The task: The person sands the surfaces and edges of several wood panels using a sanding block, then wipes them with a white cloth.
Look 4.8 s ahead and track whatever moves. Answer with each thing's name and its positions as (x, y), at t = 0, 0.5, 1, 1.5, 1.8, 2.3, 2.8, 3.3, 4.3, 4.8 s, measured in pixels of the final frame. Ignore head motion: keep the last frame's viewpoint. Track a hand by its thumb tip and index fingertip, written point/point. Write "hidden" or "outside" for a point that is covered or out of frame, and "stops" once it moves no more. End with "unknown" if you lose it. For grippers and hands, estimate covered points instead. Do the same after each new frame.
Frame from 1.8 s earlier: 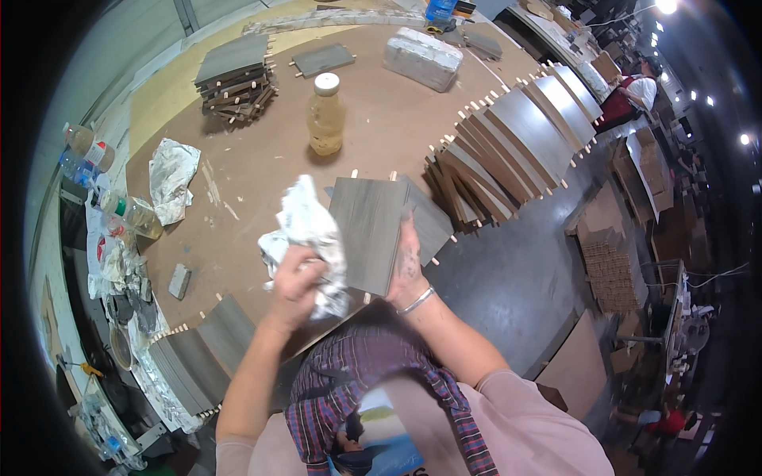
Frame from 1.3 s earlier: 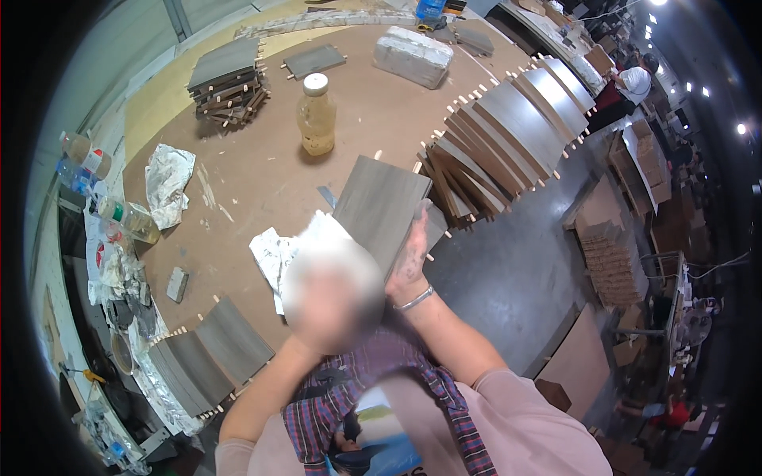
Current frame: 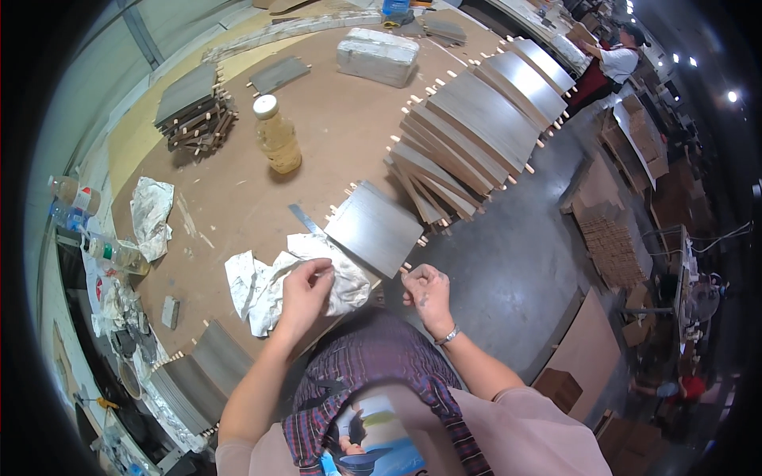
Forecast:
large white cloth: (295, 281) (250, 241) (180, 253) stops
gray sanding block: (170, 312) (170, 312) (170, 312) (170, 312) (170, 312) (170, 312) (190, 323) (233, 268) hidden hidden
gray wood panel with dowels: (221, 357) (221, 357) (221, 357) (221, 357) (197, 372) (258, 329) (260, 298) (229, 343) (274, 311) (278, 310)
left hand: (337, 282)/(328, 263) (215, 263)/(216, 243) (237, 335)/(226, 317) (251, 391)/(232, 378) (240, 364)/(214, 353) (223, 304)/(218, 295) (197, 328)/(187, 317) (246, 290)/(242, 255) (262, 281)/(245, 246) (271, 281)/(257, 250)
right hand: (405, 273)/(409, 283) (395, 252)/(397, 258) (296, 283)/(304, 241) (222, 312)/(219, 290) (244, 341)/(238, 317) (309, 265)/(276, 282) (313, 246)/(270, 262) (280, 304)/(258, 295) (316, 268)/(285, 271) (328, 300)/(296, 267)

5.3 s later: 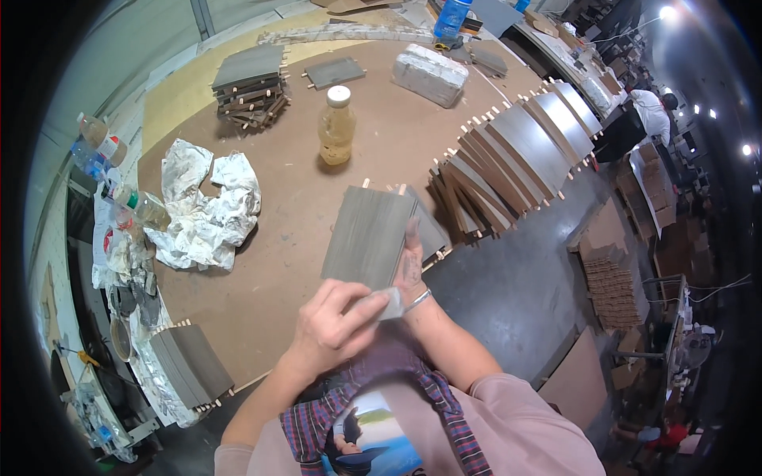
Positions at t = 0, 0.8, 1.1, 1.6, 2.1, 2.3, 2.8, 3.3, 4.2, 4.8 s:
gray sanding block: (386, 305) (350, 285) (300, 299) (282, 254) (327, 268) (307, 242) (278, 231) (294, 276) (166, 379) (181, 351)
gray wood panel with dowels: (368, 242) (371, 247) (357, 265) (341, 269) (348, 286) (349, 281) (355, 272) (367, 243) (411, 233) (411, 233)
stack of gray wood panels: (190, 365) (190, 365) (190, 365) (190, 365) (190, 365) (190, 365) (190, 365) (190, 365) (185, 363) (208, 345)
left hand: (362, 317)/(372, 290) (326, 300)/(331, 272) (291, 317)/(292, 288) (274, 260)/(277, 232) (311, 272)/(321, 251) (307, 254)/(306, 230) (288, 245)/(279, 224) (284, 293)/(298, 273) (179, 391)/(164, 379) (190, 363)/(183, 350)
right hand: (419, 216)/(364, 210) (421, 217)/(363, 204) (383, 234)/(361, 230) (360, 245)/(348, 228) (364, 252)/(331, 258) (372, 259)/(330, 249) (395, 246)/(339, 226) (407, 208)/(354, 204) (211, 356)/(218, 315) (211, 333)/(224, 276)

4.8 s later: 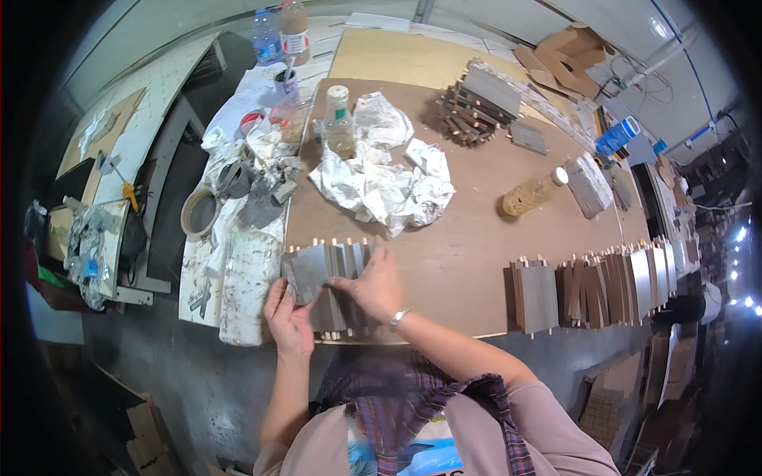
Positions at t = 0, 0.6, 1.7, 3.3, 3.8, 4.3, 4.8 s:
gray sanding block: (302, 277) (274, 281) (387, 284) (481, 308) (525, 289) (502, 222) (511, 258)
gray wood panel with dowels: hidden hidden (428, 290) (503, 289) (489, 296) (472, 296) (491, 294)
stack of gray wood panels: (333, 289) (313, 294) (410, 322) (536, 297) stops
left hand: (292, 291)/(291, 275) (261, 294)/(262, 275) (370, 287)/(379, 275) (469, 319)/(474, 292) (502, 299)/(523, 284) (486, 243)/(503, 227) (500, 270)/(508, 250)
right hand: (333, 278)/(379, 239) (305, 294)/(349, 241) (446, 289)/(450, 279) (546, 287)/(508, 266) (519, 275)/(489, 262) (502, 278)/(466, 269) (515, 302)/(495, 259)

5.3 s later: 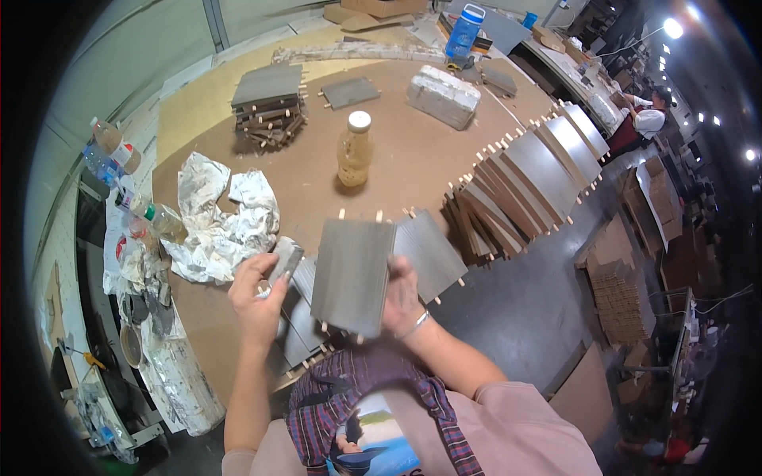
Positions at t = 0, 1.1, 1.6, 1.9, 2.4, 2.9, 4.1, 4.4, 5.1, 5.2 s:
gray sanding block: (283, 262) (344, 291) (306, 274) (308, 257) (315, 271) (308, 256) (316, 275) (275, 279) (307, 272) (296, 272)
gray wood panel with dowels: (354, 276) (374, 245) (351, 291) (340, 283) (346, 295) (348, 295) (344, 278) (335, 306) (351, 285) (350, 288)
left hand: (283, 278)/(276, 258) (322, 309)/(331, 292) (292, 288)/(296, 268) (293, 267)/(293, 242) (321, 287)/(311, 264) (301, 269)/(291, 250) (306, 296)/(302, 269) (266, 294)/(268, 271) (308, 296)/(306, 272) (305, 298)/(304, 275)
right hand: (388, 259)/(350, 244) (419, 225)/(376, 213) (381, 258)/(361, 246) (351, 268)/(340, 253) (367, 276)/(332, 271) (375, 281)/(339, 269) (347, 220)/(327, 235) (328, 268)/(318, 273) (365, 264)/(362, 243) (365, 266)/(360, 245)

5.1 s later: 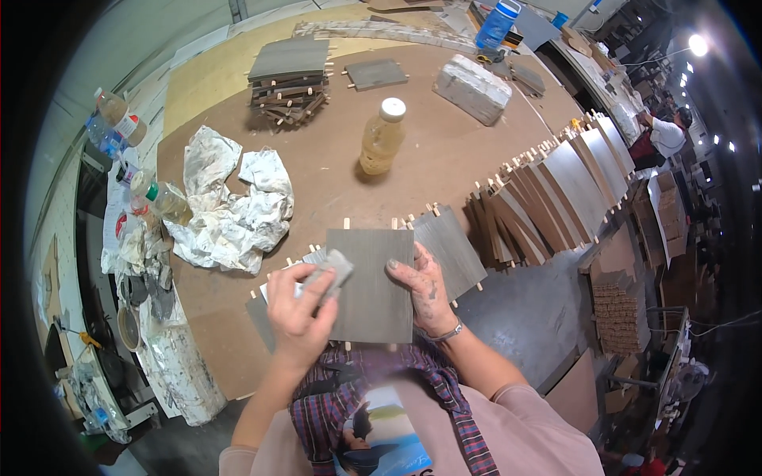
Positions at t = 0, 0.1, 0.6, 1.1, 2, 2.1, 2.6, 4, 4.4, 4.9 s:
large white cloth: (238, 221) (238, 221) (238, 221) (238, 221) (307, 239) (291, 224) (284, 228) (294, 242) (278, 235) (276, 226)
gray sanding block: (329, 275) (316, 275) (232, 297) (227, 304) (217, 315) stops
white-capped bottle of yellow liquid: (382, 139) (382, 139) (382, 139) (382, 139) (382, 139) (382, 139) (382, 139) (382, 139) (382, 139) (329, 186)
gray wood panel with dowels: (370, 286) (368, 288) (359, 303) (349, 299) (347, 309) (344, 301) (341, 296) (362, 255) stops
left hand: (325, 296)/(325, 272) (321, 297)/(323, 275) (234, 306)/(225, 291) (239, 291)/(226, 268) (325, 273)/(321, 264) (303, 252)/(297, 245) (273, 262)/(269, 243) (345, 276)/(325, 218) (295, 243)/(297, 229) (288, 221)/(286, 199)
right hand: (388, 266)/(385, 242) (387, 268)/(383, 243) (381, 284)/(366, 255) (370, 309)/(351, 272) (362, 327)/(346, 284) (366, 326)/(349, 284) (367, 311)/(351, 277) (354, 230)/(334, 220) (379, 177)/(399, 157) (351, 203)/(340, 161)

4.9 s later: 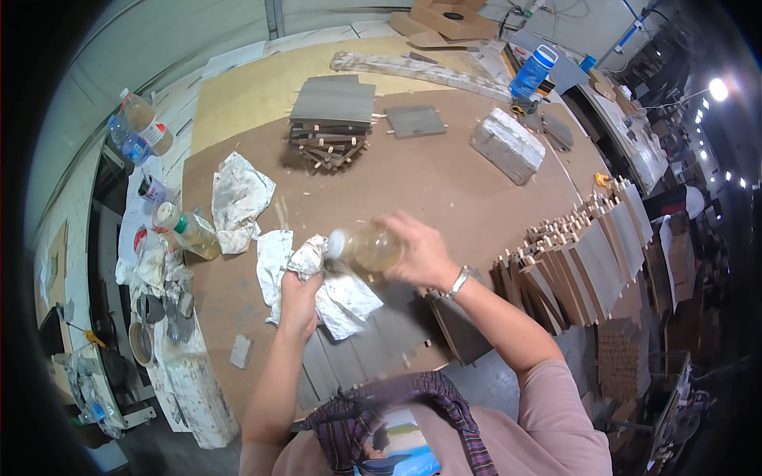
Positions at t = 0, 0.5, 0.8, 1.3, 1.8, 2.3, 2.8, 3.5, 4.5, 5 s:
large white cloth: (316, 283) (319, 290) (319, 289) (306, 290) (321, 291) (310, 288) (326, 319) (328, 318) (311, 293) (307, 287)
white-capped bottle of yellow liquid: (371, 249) (391, 252) (397, 250) (399, 217) (406, 222) stops
gray wood panel with dowels: (391, 319) (391, 319) (391, 319) (391, 319) (391, 319) (382, 328) (386, 359) (381, 367) stops
left hand: (324, 274)/(323, 250) (311, 277)/(315, 262) (312, 276)/(317, 262) (291, 280)/(295, 262) (361, 321)/(384, 302) (340, 317)/(363, 294) (360, 355)/(387, 338) (377, 354)/(401, 342) (347, 323)/(362, 308) (348, 322)/(349, 307)
right hand: (390, 264)/(382, 222) (401, 258)/(380, 236) (405, 255)/(384, 235) (382, 238)/(396, 198) (410, 329)/(421, 296) (388, 332)/(395, 310) (393, 366)/(391, 321) (392, 380)/(387, 327) (396, 379)/(381, 329) (394, 381)/(379, 327)

